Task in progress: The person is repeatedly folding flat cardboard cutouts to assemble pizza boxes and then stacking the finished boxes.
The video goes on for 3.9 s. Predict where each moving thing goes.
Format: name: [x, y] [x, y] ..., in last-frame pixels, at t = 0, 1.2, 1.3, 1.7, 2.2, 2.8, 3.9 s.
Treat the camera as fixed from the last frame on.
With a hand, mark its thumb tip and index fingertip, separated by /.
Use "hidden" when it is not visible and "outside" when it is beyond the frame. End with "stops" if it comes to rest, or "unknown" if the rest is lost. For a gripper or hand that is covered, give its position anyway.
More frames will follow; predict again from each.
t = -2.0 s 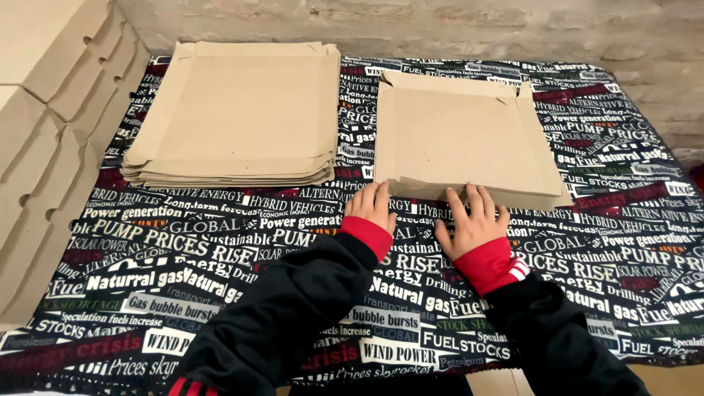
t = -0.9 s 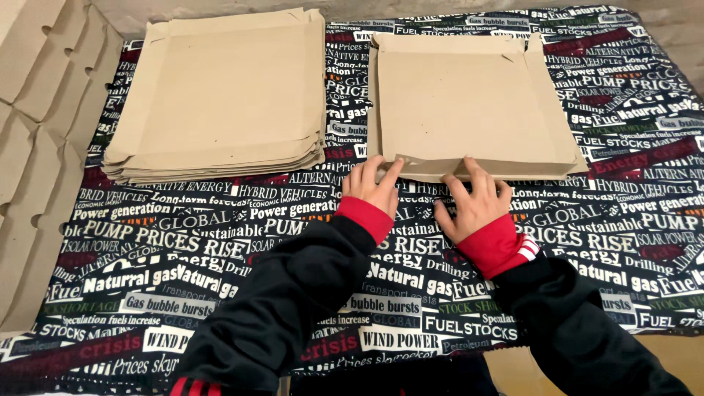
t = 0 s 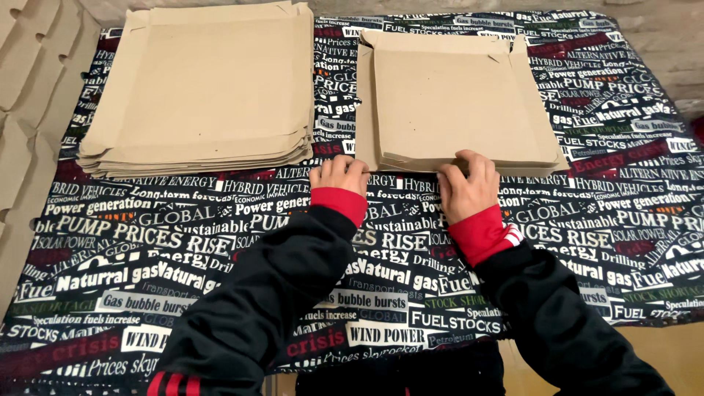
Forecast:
brown cardboard pizza box: [453, 102] [459, 108] [457, 107] [485, 93] [506, 97] [496, 110] [433, 109]
left hand: [363, 177]/[362, 168] [384, 172]/[382, 170] [383, 170]/[381, 170] [375, 167]/[367, 159] [378, 173]/[372, 165] [375, 174]/[371, 163] [366, 183]/[359, 173]
right hand: [441, 174]/[444, 171] [439, 174]/[442, 177] [438, 174]/[442, 176] [515, 156]/[519, 151] [511, 176]/[512, 158] [479, 168]/[472, 159] [430, 190]/[428, 171]

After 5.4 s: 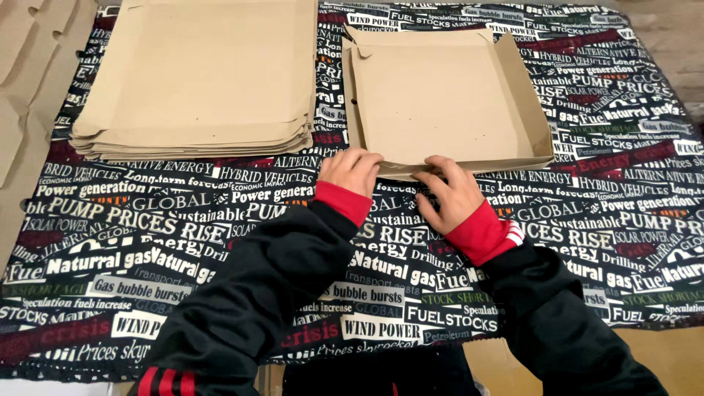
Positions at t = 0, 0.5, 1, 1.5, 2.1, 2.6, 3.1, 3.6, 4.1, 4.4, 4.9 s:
brown cardboard pizza box: [442, 101] [444, 103] [447, 104] [449, 108] [463, 95] [491, 94] [492, 95] [453, 103] stops
left hand: [376, 166]/[382, 161] [357, 172]/[366, 160] [375, 176]/[373, 173] [377, 173]/[378, 167] [359, 167]/[354, 148] [359, 166]/[357, 153] [359, 164]/[359, 158] [354, 169]/[349, 155] [358, 171]/[356, 152] [373, 180]/[379, 153] [362, 170]/[370, 140]
right hand: [419, 194]/[417, 175] [435, 179]/[429, 173] [436, 178]/[432, 175] [429, 182]/[421, 182] [499, 162]/[492, 158] [509, 180]/[510, 172] [475, 162]/[465, 148] [458, 177]/[442, 167] [451, 178]/[437, 163] [448, 178]/[436, 162] [443, 174]/[439, 168]

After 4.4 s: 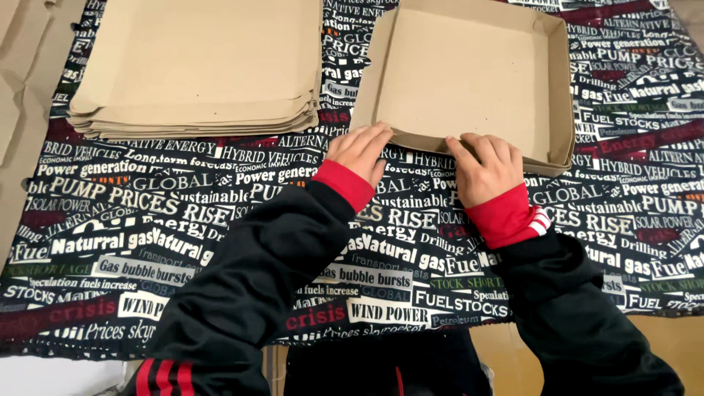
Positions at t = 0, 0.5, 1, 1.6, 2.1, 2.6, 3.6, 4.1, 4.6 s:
brown cardboard pizza box: [468, 81] [468, 82] [469, 81] [472, 80] [471, 80] [476, 84] [473, 85] [474, 83] [484, 70]
left hand: [382, 160]/[388, 132] [371, 149]/[380, 118] [360, 138]/[355, 117] [373, 135]/[371, 124] [372, 132]/[365, 131] [385, 141]/[376, 144] [377, 144]/[379, 125] [374, 145]/[375, 121] [392, 143]/[381, 119]
right hand: [461, 158]/[449, 141] [456, 154]/[452, 148] [454, 152]/[457, 150] [454, 151]/[457, 150] [458, 151]/[459, 152] [454, 154]/[457, 156] [397, 143]/[391, 130] [406, 116]/[407, 116] outside

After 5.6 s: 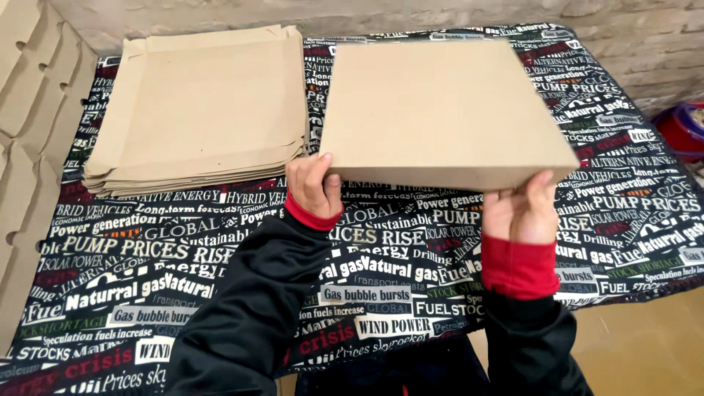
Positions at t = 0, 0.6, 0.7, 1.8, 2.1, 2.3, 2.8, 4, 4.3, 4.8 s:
brown cardboard pizza box: [435, 110] [455, 124] [455, 120] [454, 115] [456, 119] [465, 125] [468, 133] stops
left hand: [335, 177]/[328, 155] [368, 166]/[370, 147] [371, 161]/[373, 142] [374, 156]/[377, 142] [370, 156]/[372, 141] [381, 167]/[386, 153] [420, 176]/[426, 158] [412, 184]/[411, 169] [413, 189]/[411, 179] [411, 193]/[414, 189]
right hand: [562, 167]/[557, 138] [547, 186]/[534, 181] [545, 180]/[531, 180] [532, 176]/[542, 154] [546, 183]/[559, 164] [557, 194]/[573, 173] [573, 205]/[590, 180] [569, 183]/[581, 160] [569, 186]/[569, 169] [567, 184]/[565, 173]

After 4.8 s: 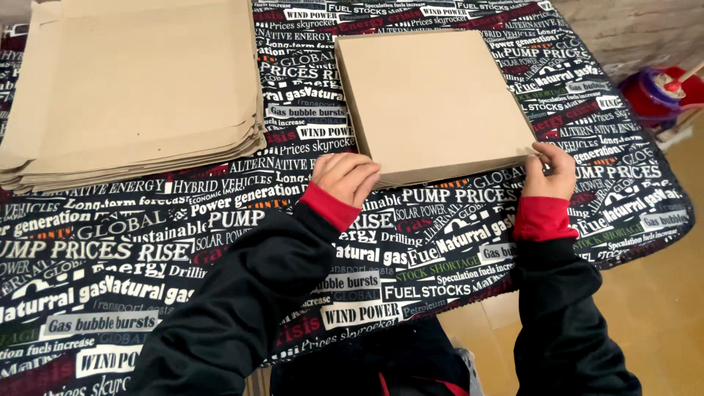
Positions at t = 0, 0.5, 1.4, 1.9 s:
brown cardboard pizza box: [429, 105] [418, 105] [161, 1] outside
left hand: [375, 174]/[377, 170] [370, 193]/[362, 143] [198, 140]/[168, 147] outside
right hand: [533, 157]/[532, 146] [516, 153]/[514, 144] [500, 161]/[488, 166] [481, 164]/[476, 168]

